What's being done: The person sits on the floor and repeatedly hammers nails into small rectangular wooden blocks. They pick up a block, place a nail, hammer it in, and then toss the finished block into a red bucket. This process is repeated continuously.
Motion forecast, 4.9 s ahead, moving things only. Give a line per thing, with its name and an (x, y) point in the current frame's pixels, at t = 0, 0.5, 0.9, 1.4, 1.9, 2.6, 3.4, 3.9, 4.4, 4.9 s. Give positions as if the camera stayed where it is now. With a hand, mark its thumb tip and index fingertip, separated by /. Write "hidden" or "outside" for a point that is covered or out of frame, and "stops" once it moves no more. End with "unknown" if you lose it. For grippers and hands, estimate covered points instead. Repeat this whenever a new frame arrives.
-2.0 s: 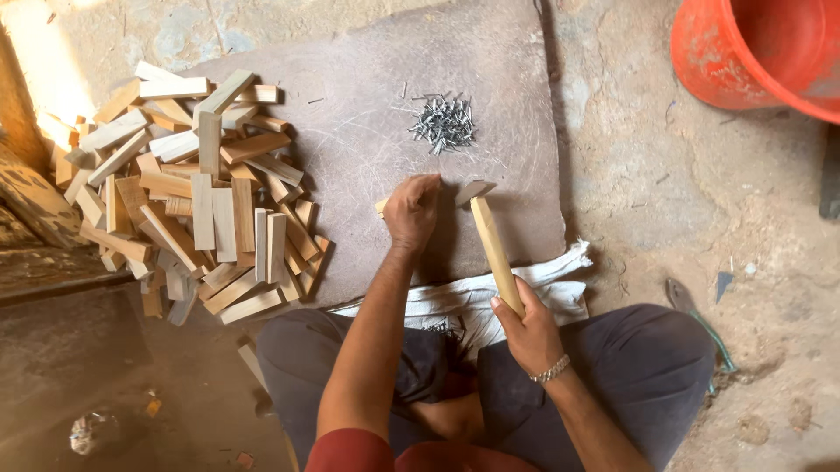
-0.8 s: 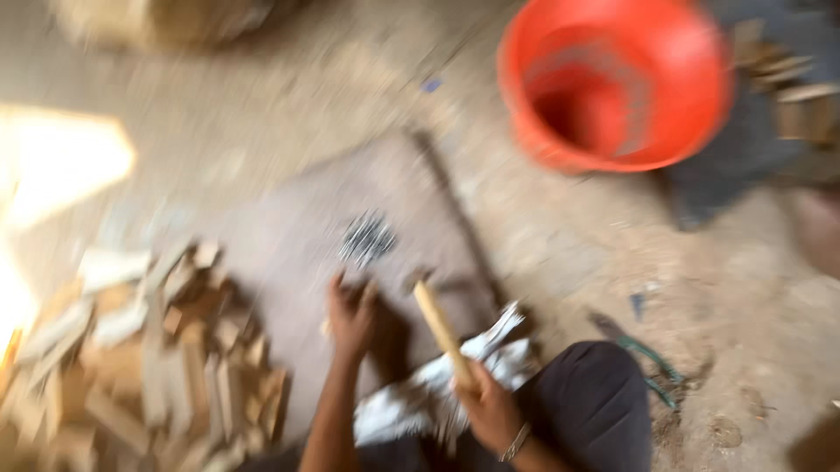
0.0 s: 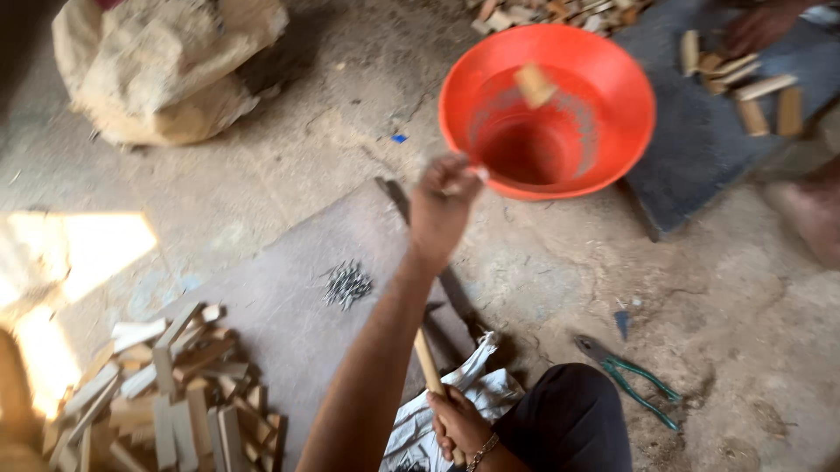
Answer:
brown wooden block: (534, 85) (534, 138) (533, 175) (533, 175) (533, 175) (533, 175) (533, 175) (533, 175) (533, 175) hidden
tan wooden block: hidden hidden (237, 343) (326, 355) (342, 334) (340, 342) stops
small metal nail: hidden hidden hidden hidden hidden hidden (329, 304) (354, 353) (359, 326) (358, 325)
left hand: (476, 188)/(463, 170) (261, 356)/(254, 351) (256, 358)/(259, 345) (328, 375)/(310, 363) (341, 328)/(329, 325) (345, 312)/(343, 317) (333, 307)/(336, 310) (353, 357)/(354, 348) (354, 327)/(356, 320) (355, 324)/(357, 320)
right hand: (431, 397)/(431, 404) (429, 388)/(422, 381) stops

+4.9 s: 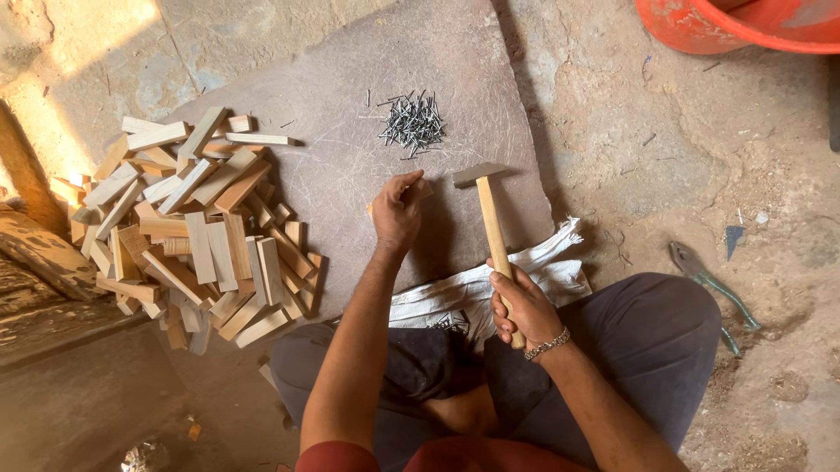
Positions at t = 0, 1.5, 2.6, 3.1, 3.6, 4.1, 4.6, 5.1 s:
wooden-handled hammer: (495, 236) (496, 235) (494, 235) (485, 237) (473, 218) (489, 224) (518, 234) (522, 230)
tan wooden block: (399, 199) (404, 196) (401, 198) (399, 198) (399, 197) (402, 193) (410, 235) (411, 206)
small metal nail: (420, 182) (414, 211) (422, 185) (426, 183) hidden hidden hidden hidden
left hand: (418, 180)/(420, 176) (412, 214)/(415, 202) (421, 184)/(425, 177) (427, 186)/(426, 168) (434, 188)/(398, 152) (421, 190)/(404, 152) (391, 211)/(377, 215) (416, 215)/(410, 200)
right hand: (494, 275)/(485, 264) (495, 275)/(485, 269) (495, 277)/(485, 266) (484, 283)/(494, 260) (481, 275)/(496, 243) (492, 279)/(506, 253) (513, 283)/(516, 268) (512, 279)/(514, 269)

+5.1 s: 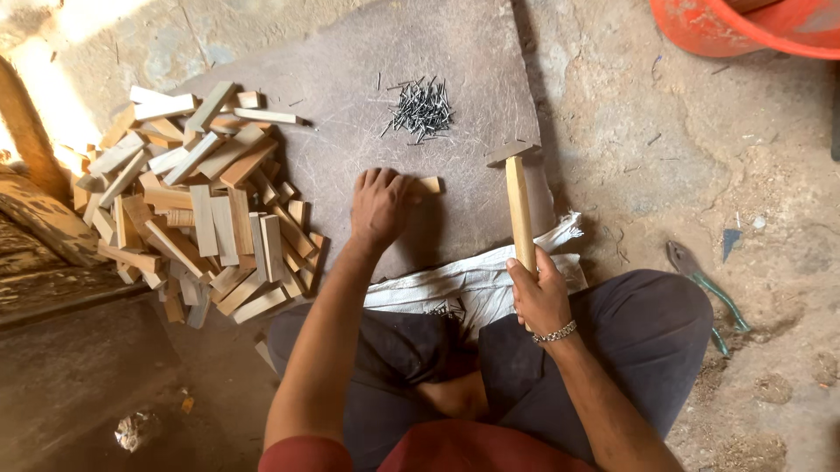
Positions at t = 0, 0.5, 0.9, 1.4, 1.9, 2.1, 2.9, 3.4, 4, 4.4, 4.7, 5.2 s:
wooden-handled hammer: (520, 216) (494, 241) (484, 232) (487, 231) (486, 229) (488, 230) (486, 224) (480, 218) (477, 200) (496, 223) (491, 224) (494, 243)
tan wooden block: (412, 187) (405, 186) (405, 186) (405, 186) (405, 186) (405, 186) (405, 182) (405, 187) (412, 184) (410, 186) (398, 178) outside
small metal nail: hidden hidden hidden hidden (427, 228) (424, 206) (420, 167) (423, 172) hidden hidden hidden hidden
left hand: (416, 197)/(410, 182) (408, 146)/(407, 142) (382, 152)/(382, 149) (401, 141)/(397, 141) (420, 222)/(424, 222) (424, 206)/(428, 207) (418, 165)/(420, 161) (427, 170)/(415, 146) (428, 172)/(398, 140) (425, 172)/(405, 145) (396, 195)/(394, 185) (706, 4)/outside
right hand: (508, 263)/(510, 255) (497, 283)/(506, 263) (485, 276)/(492, 260) (487, 277)/(493, 263) (485, 274)/(487, 263) (487, 275)/(489, 265) (486, 271)/(489, 271) (485, 268)/(504, 240) (476, 258)/(493, 223) (491, 272)/(499, 255) (487, 267)/(485, 271) (489, 258)/(477, 256)

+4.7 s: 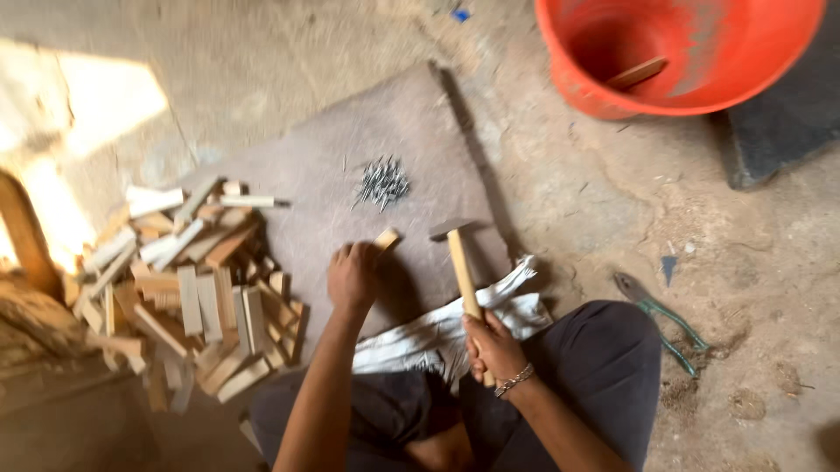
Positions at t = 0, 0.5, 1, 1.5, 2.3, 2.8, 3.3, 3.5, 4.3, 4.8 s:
wooden-handled hammer: (465, 282) (468, 299) (464, 274) (466, 283) (471, 276) (472, 276) (470, 274) (468, 273) (456, 280) (455, 279)
tan wooden block: (379, 245) outside (632, 89) stops
pale wooden block: (248, 201) (248, 201) (249, 197) (365, 271) (390, 243) (389, 246) (389, 246) (389, 246) (375, 253) (373, 254)
small metal nail: hidden hidden hidden hidden hidden hidden hidden (355, 209) (392, 239) (393, 240)
left hand: (378, 261)/(375, 252) (600, 101)/(579, 80) (266, 208)/(262, 198) (375, 273)/(369, 264) (376, 245)/(367, 233) (361, 203)/(353, 202) (361, 202)/(353, 200) (358, 211)/(355, 212) (387, 237)/(389, 233) (388, 237)/(391, 235)
right hand: (464, 323)/(463, 326) (465, 313)/(455, 313) (466, 312)/(456, 303) (467, 316)/(457, 307) (470, 309)/(461, 301) (469, 310)/(460, 300) (467, 312)/(460, 302) (460, 315)/(464, 310) (454, 324)/(455, 321) (454, 320)/(454, 322)

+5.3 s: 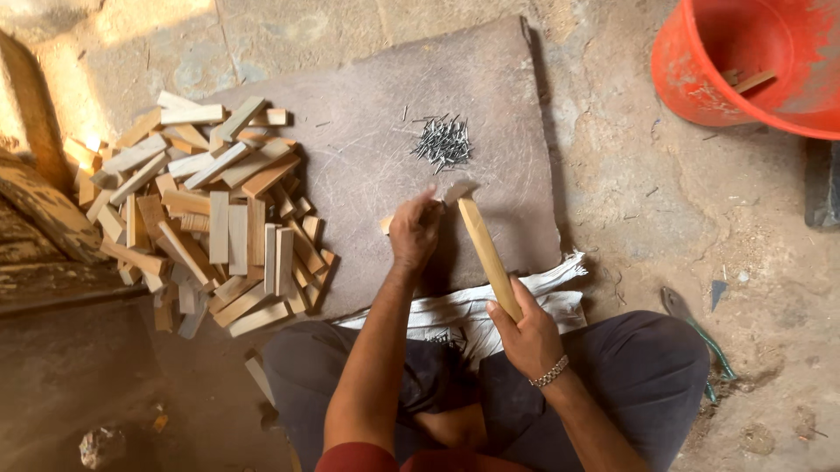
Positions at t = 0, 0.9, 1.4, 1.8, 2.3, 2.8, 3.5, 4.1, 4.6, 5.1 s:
wooden-handled hammer: (487, 254) (487, 255) (510, 261) (515, 256) (517, 255) (504, 271) (513, 264) (515, 259) (504, 254) (502, 230)
pale wooden block: (411, 218) (414, 215) (406, 223) (408, 239) (438, 208) (438, 208) (438, 208) (427, 204) (424, 205) (420, 202)
left hand: (440, 207)/(434, 189) (433, 211)/(419, 172) (411, 205)/(378, 198) (387, 237)/(409, 218) (436, 180)/(431, 182) (439, 166)/(437, 163) (448, 208)/(450, 205) (448, 192)/(451, 188) (454, 199)/(455, 185) (449, 199)/(435, 161)
right hand: (490, 303)/(510, 274) (489, 300)/(507, 273) (505, 308)/(511, 292) (506, 304)/(508, 296) (506, 299)/(507, 300) (506, 316)/(513, 298) (508, 311)/(512, 293) (508, 307)/(513, 291) (503, 303)/(517, 280) (504, 291)/(520, 259)

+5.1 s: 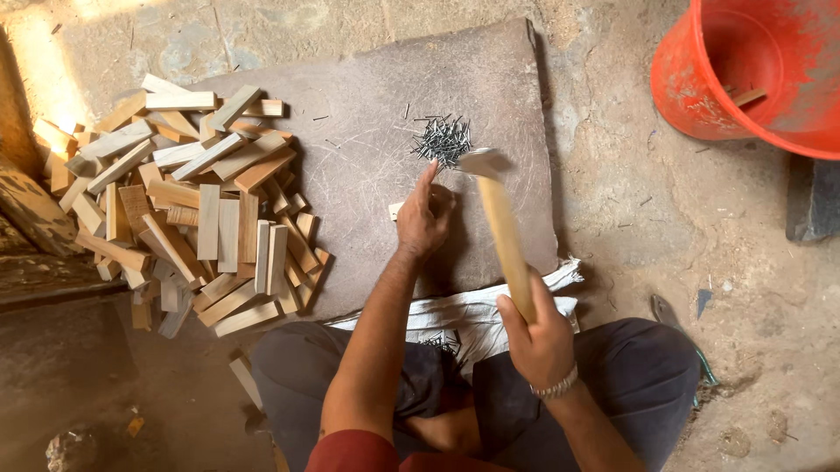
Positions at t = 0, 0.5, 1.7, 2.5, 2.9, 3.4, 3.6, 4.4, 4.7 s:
wooden-handled hammer: (505, 240) (518, 254) (500, 265) (508, 268) (515, 271) (513, 270) (514, 270) (510, 268) (484, 272)
pale wooden block: (420, 207) (425, 206) (784, 100) stops
beige wooden block: (249, 155) (249, 155) (249, 155) (346, 176) (409, 238) (422, 217) stops
small metal nail: hidden hidden hidden hidden hidden hidden hidden (419, 223) (419, 268)
left hand: (448, 204)/(435, 165) (440, 205)/(435, 167) (530, 179)/(523, 148) (336, 171)/(328, 159) (393, 247)/(372, 232) (418, 224)/(404, 211) (410, 163)/(398, 173) (414, 221)/(411, 220) (418, 272)/(419, 260)
right hand: (505, 301)/(522, 269) (506, 304)/(520, 283) (493, 301)/(477, 297) (502, 298)/(485, 294) (507, 302)/(491, 298) (512, 300)/(488, 299) (511, 299)/(488, 297) (496, 307)/(495, 310) (478, 314)/(491, 309)

